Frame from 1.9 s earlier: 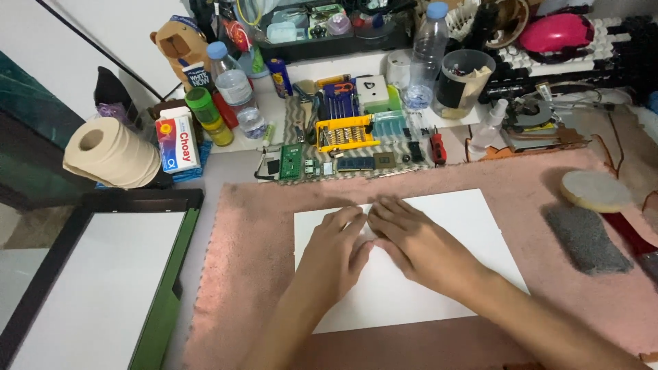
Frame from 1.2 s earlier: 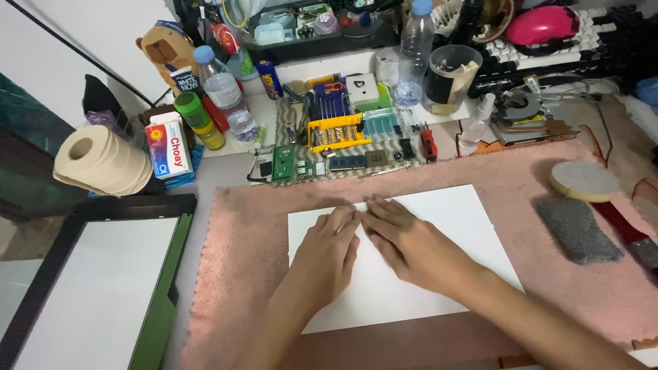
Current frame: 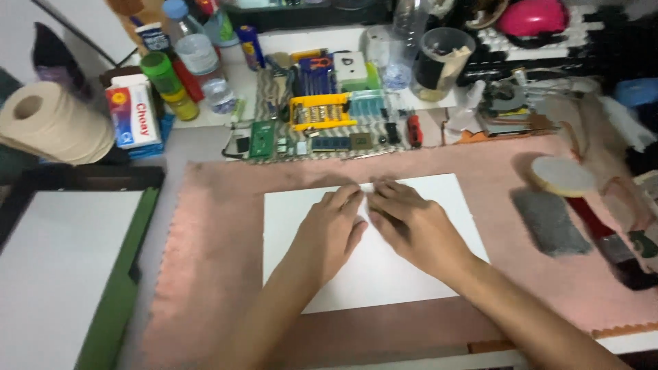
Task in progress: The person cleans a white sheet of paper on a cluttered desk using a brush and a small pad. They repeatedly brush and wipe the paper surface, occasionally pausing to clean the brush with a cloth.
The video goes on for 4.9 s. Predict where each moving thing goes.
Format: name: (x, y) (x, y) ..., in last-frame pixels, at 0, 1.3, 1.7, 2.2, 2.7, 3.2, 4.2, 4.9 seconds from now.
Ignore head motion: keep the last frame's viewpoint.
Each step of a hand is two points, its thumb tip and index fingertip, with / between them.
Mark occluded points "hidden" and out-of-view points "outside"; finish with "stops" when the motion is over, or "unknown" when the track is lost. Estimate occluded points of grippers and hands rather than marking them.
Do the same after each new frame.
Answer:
round tan pad: (383, 196) (450, 240) (445, 201) (477, 243) (277, 286) (528, 261) (488, 250) (389, 234)
left hand: (366, 223)/(361, 197) (393, 224)/(390, 192) (411, 229)/(408, 199) (364, 213)/(369, 204) (274, 255)/(276, 228) (274, 259)/(278, 225) (280, 318)/(271, 223) (285, 313)/(270, 213)
right hand: (367, 214)/(362, 196) (440, 254)/(432, 231) (431, 213)/(427, 200) (462, 266)/(459, 229) (260, 326)/(250, 319) (509, 299)/(498, 271) (474, 274)/(455, 251) (379, 263)/(361, 242)

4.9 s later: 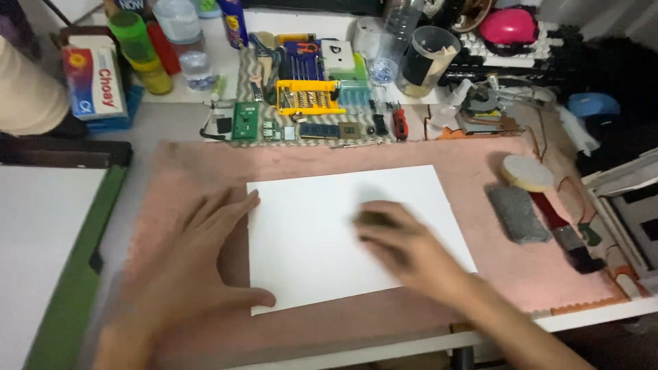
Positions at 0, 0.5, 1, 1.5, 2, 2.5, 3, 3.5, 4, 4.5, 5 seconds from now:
round tan pad: (377, 223) (327, 214) (419, 198) (276, 194) (425, 180) (492, 159) (479, 167) (450, 199) (450, 198) (464, 202) (469, 199)
crumpled beige tissue: (440, 63) (440, 63) (440, 63) (440, 63) (440, 63) (440, 63) (440, 63) (443, 56) (487, 15) (529, 127) (537, 140)
left hand: (270, 303)/(256, 199) (277, 278)/(254, 184) (275, 282)/(253, 187) (273, 281)/(264, 237) (267, 280)/(257, 246) (339, 230)/(340, 199) (405, 224)/(403, 194) (398, 221)/(398, 200) (433, 231)/(443, 209) (468, 220)/(492, 186) (422, 182)/(421, 172)
right hand: (368, 252)/(351, 230) (316, 239)/(302, 218) (405, 220)/(393, 201) (265, 215)/(251, 199) (411, 199)/(398, 183) (526, 139)/(499, 144) (492, 158)/(470, 152) (454, 55)/(450, 41) (515, 2)/(512, 17) (561, 122)/(536, 118) (555, 142)/(550, 147)

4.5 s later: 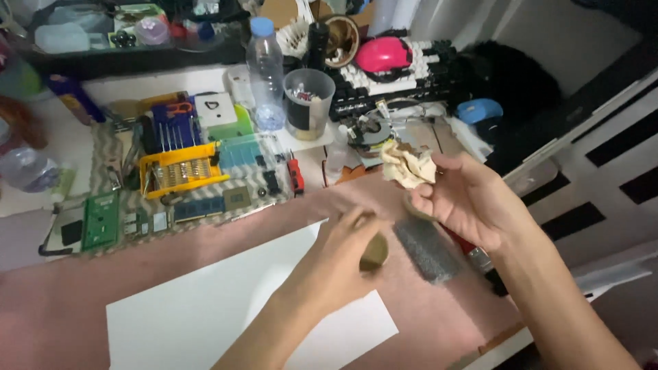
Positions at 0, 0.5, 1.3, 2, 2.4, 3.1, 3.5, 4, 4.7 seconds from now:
crumpled beige tissue: (409, 165) (424, 174) (363, 191) (388, 183) (425, 202) (369, 89) (316, 62) (322, 61) (313, 228)
left hand: (380, 271)/(394, 229) (319, 246)/(316, 235) (306, 252)/(310, 242) (321, 241)/(324, 235) (370, 207)/(372, 209) (314, 73)/(314, 77) (319, 83)/(317, 72) (290, 82)/(293, 79) (297, 248)/(303, 208)
right hand: (434, 158)/(415, 154) (439, 173)/(436, 179) (375, 193)/(362, 188) (390, 187)/(378, 177) (427, 206)/(421, 188) (360, 96)/(370, 83) (321, 58)/(317, 52) (328, 62)/(322, 57) (332, 235)/(316, 221)

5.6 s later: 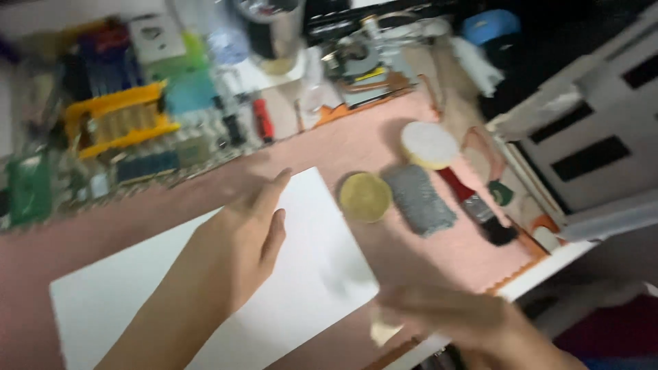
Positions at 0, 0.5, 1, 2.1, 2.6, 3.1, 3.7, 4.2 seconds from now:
crumpled beige tissue: (385, 327) (593, 279) (632, 280) (472, 328) (451, 353) (459, 313) (443, 316) (435, 300)
red-handled paintbrush: (466, 196) (487, 218) outside (427, 321) (421, 305) (419, 297) (410, 302) (404, 302)
left hand: (280, 220)/(288, 174) (456, 207)/(487, 204) (646, 212)/outside (429, 332)/(434, 335) (417, 315)/(425, 317) (420, 309)/(421, 329) (414, 310)/(421, 303) (414, 320)/(414, 299)
right hand: (429, 369)/(375, 302) (593, 285)/(582, 254) (622, 286)/(602, 256) (492, 330)/(471, 325) outside/(448, 343) (483, 308)/(462, 303) (466, 311)/(452, 305) (450, 317)/(443, 308)

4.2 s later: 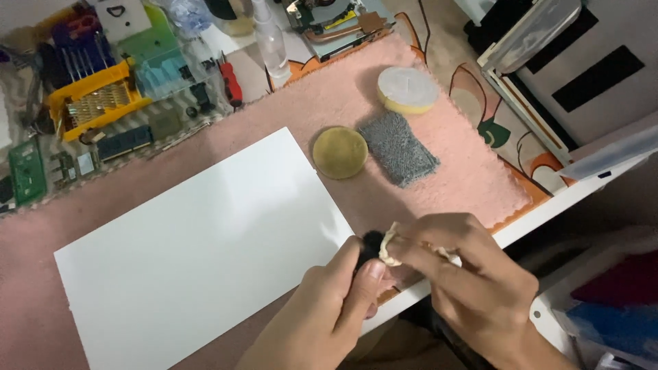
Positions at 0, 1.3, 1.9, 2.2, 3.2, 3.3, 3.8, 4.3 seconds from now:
crumpled beige tissue: (390, 246) (390, 255) (412, 236) (378, 274) (396, 255) (410, 244) (408, 252) (366, 261)
red-handled paintbrush: (369, 252) (376, 275) (371, 283) (351, 305) (331, 302) (330, 301) (326, 310) (311, 309)
left hand: (375, 267)/(386, 250) (375, 290)/(386, 296) (367, 296)/(380, 313) (377, 302)/(389, 297) (364, 306)/(352, 289) (358, 304)/(348, 286) (358, 311)/(342, 298) (343, 294)/(339, 280)
right hand: (407, 262)/(397, 252) (413, 260)/(402, 254) (423, 241)/(414, 234) (405, 277)/(370, 282) (407, 266)/(388, 249) (417, 261)/(401, 237) (413, 260)/(407, 257) (378, 286)/(366, 256)

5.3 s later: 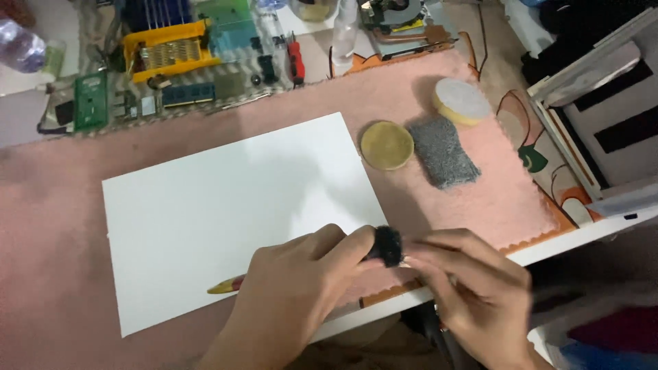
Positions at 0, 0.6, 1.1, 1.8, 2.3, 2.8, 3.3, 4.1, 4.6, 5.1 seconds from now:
crumpled beige tissue: (407, 261) (416, 162) outside stops
red-handled paintbrush: (344, 257) (325, 203) (309, 213) (294, 235) (340, 254) (175, 104) (186, 117) (78, 177) (317, 99) (215, 164)
left hand: (350, 263)/(360, 247) (353, 207)/(337, 204) (325, 171)/(341, 188) (283, 187)/(315, 175) (274, 251)/(297, 241) (72, 233)/(86, 225) (114, 247)/(104, 233) (43, 235)/(46, 219) (46, 246)/(46, 225) (39, 246)/(46, 228)
right hand: (420, 257)/(411, 245) (435, 177)/(426, 169) outside (315, 283)/(298, 269) (382, 240)/(388, 213) (128, 160)/(139, 150) (164, 157)/(177, 155) (72, 206)/(95, 207) (280, 137)/(289, 135) (192, 203)/(200, 200)

